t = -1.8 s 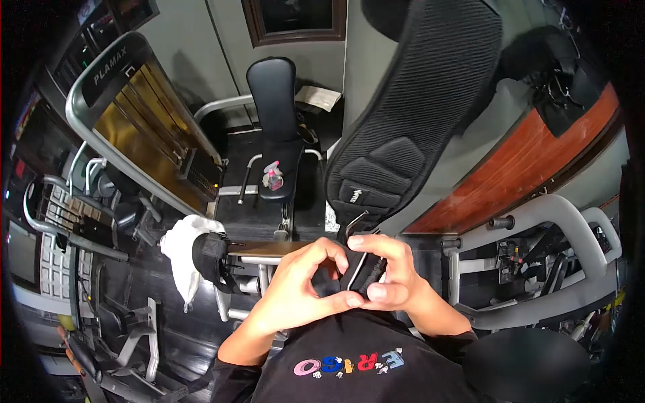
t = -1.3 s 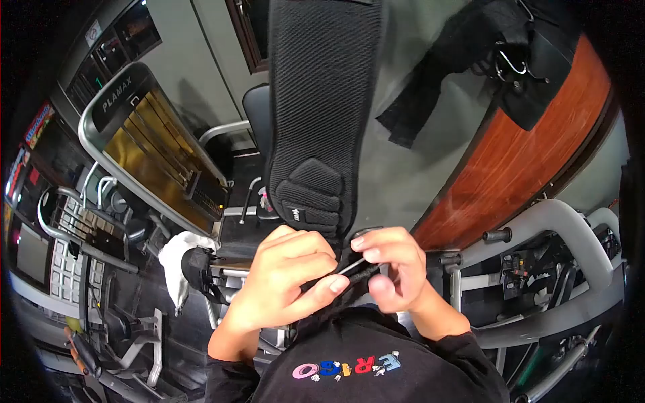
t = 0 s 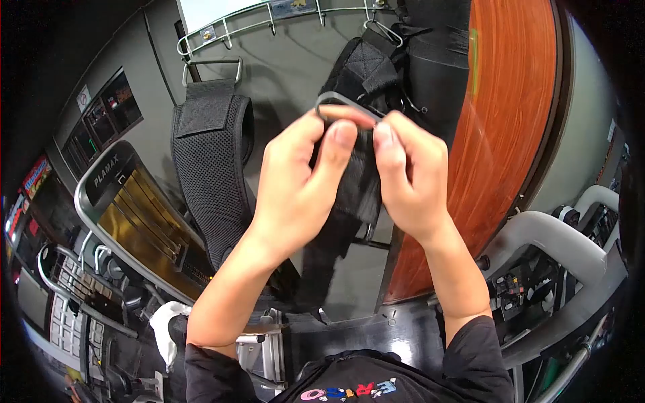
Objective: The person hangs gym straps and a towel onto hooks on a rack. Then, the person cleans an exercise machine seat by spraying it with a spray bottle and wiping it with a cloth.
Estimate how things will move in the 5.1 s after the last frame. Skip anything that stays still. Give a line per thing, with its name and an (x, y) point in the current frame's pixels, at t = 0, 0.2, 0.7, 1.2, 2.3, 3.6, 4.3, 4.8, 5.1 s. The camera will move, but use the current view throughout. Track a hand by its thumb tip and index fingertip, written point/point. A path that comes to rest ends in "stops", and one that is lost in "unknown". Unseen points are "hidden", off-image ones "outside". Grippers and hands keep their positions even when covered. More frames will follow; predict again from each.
black lifting strap with metal hook: (348, 186) (351, 130) (326, 100) (321, 92) (294, 113) stops
left hand: (360, 129)/(359, 123) (338, 84)/(344, 77) (317, 23)/(329, 34) (316, 12)/(324, 30) (295, 256)/(294, 221) (175, 332)/(167, 323) (172, 331)/(169, 325) (174, 345)/(175, 338) (177, 336)/(179, 331)
right hand: (376, 133)/(386, 152) (381, 68)/(384, 97) (346, 32)/(355, 55) (345, 18)/(359, 28) (311, 256)/(308, 241) (183, 331)/(180, 312) (180, 323)/(174, 308) (181, 337)/(166, 328) (178, 336)/(169, 325)

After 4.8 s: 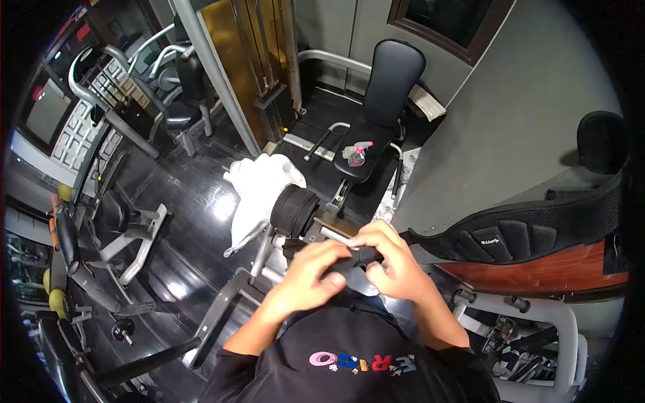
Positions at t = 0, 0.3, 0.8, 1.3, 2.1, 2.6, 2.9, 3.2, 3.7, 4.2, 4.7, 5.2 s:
black lifting strap with metal hook: (358, 262) (397, 271) (487, 319) (573, 333) hidden hidden hidden hidden hidden hidden hidden hidden
left hand: (347, 274)/(345, 256) (384, 271)/(386, 261) (467, 324)/(477, 311) (574, 340)/(591, 317) unknown
right hand: (373, 266)/(354, 243) (402, 279)/(401, 259) (497, 312)/(499, 304) (585, 317)/(593, 315) unknown

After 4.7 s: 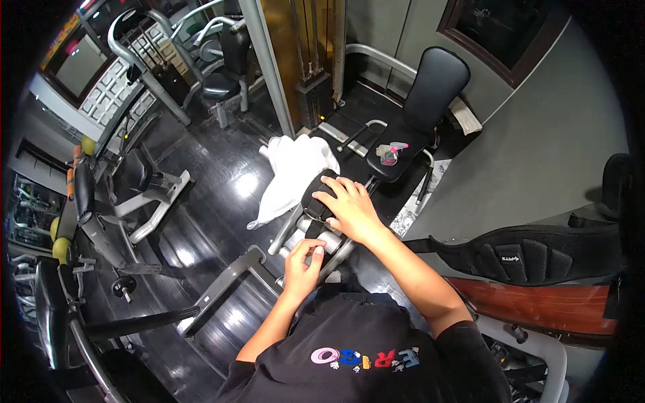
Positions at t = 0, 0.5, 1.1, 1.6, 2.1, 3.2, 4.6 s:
black padded ankle strap with D-ring: (319, 195) (318, 197) (356, 171) (427, 163) (490, 238) hidden hidden
left hand: (320, 248)/(322, 244) (323, 235)/(324, 229) (329, 228)/(326, 215) (345, 210)/(344, 197) (489, 314)/(504, 238) unknown
right hand: (333, 221)/(318, 195) (332, 210)/(320, 188) (376, 168)/(371, 154) (477, 173)/(469, 149) (495, 281)/(532, 243) unknown

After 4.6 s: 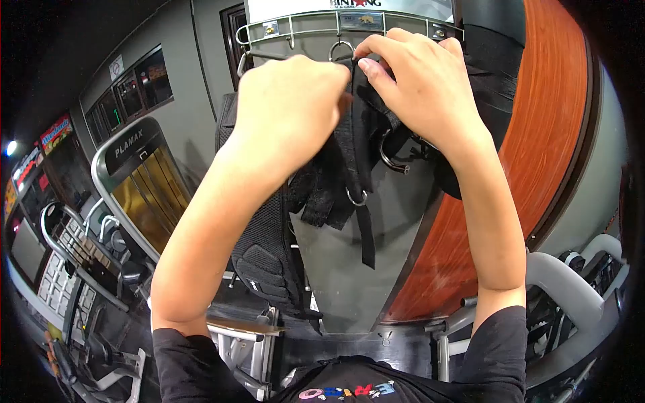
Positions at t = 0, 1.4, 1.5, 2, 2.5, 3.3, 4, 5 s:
black padded ankle strap with D-ring: (353, 131) hidden hidden hidden (337, 105) (337, 105) (337, 105) hidden
black padded ankle strap with D-ring: hidden (181, 318) (185, 320) (209, 320) (215, 327) (265, 328) (323, 217) (336, 124)
left hand: (343, 98)/(329, 81) (178, 340)/(176, 334) (179, 343)/(176, 336) (175, 321)/(178, 316) (200, 320)/(206, 313) (249, 331)/(246, 311) (278, 187)/(274, 154) (247, 298)/(240, 279)
right hand: (373, 63)/(374, 55) (178, 322)/(171, 303) (184, 325)/(177, 306) (203, 334)/(194, 321) (205, 329)/(197, 311) (248, 320)/(251, 312) (314, 138)/(324, 118) (248, 317)/(242, 293)

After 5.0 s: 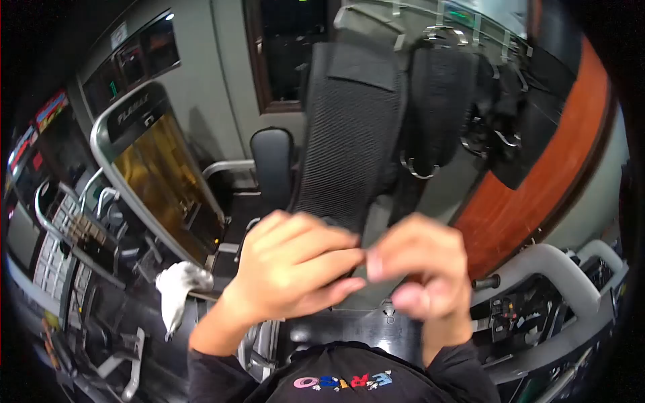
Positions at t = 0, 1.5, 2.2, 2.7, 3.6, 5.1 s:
white towel with gray trim: (178, 289) (177, 289) (183, 258) (225, 207) (253, 291) (422, 177)
left hand: (355, 277)/(353, 255) (169, 336)/(167, 333) (175, 335)/(176, 334) (175, 340)/(175, 338) (194, 236)/(189, 228) (382, 28)/(370, 17)
right hand: (385, 299)/(375, 272) (163, 333)/(163, 331) (159, 244)/(160, 242) (183, 180)/(185, 175) (202, 247)/(207, 231) (410, 19)/(413, 14)

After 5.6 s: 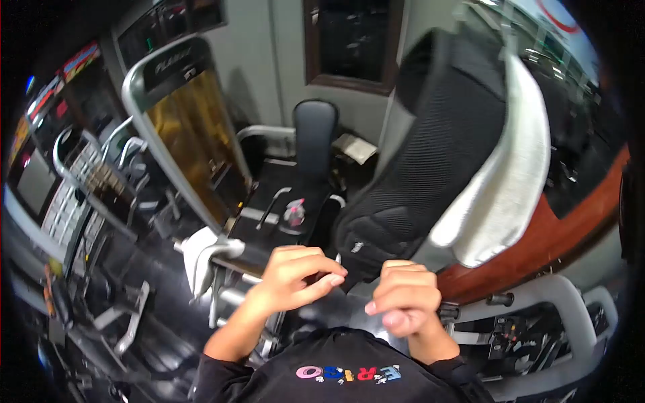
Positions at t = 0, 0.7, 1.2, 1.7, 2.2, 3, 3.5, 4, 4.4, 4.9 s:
white towel with gray trim: (205, 254) (205, 253) (206, 252) (239, 227) (289, 245) (433, 291) (458, 174) (475, 181) (514, 173) (514, 173)
left hand: (340, 276)/(339, 271) (207, 310)/(207, 309) (201, 299)/(204, 299) (200, 299)/(204, 298) (185, 287)/(182, 282) (459, 227)/(457, 213) (512, 20)/(493, 19) (511, 58)/(497, 47) (422, 208)/(431, 189) (205, 291)/(194, 284)
right hand: (366, 315)/(366, 304) (186, 292)/(182, 288) (182, 295)/(179, 293) (237, 193)/(239, 190) (283, 202)/(290, 197) (465, 237)/(471, 232) (533, 39)/(532, 45) (530, 63)/(534, 62) (472, 220)/(478, 217) (318, 298)/(317, 296)

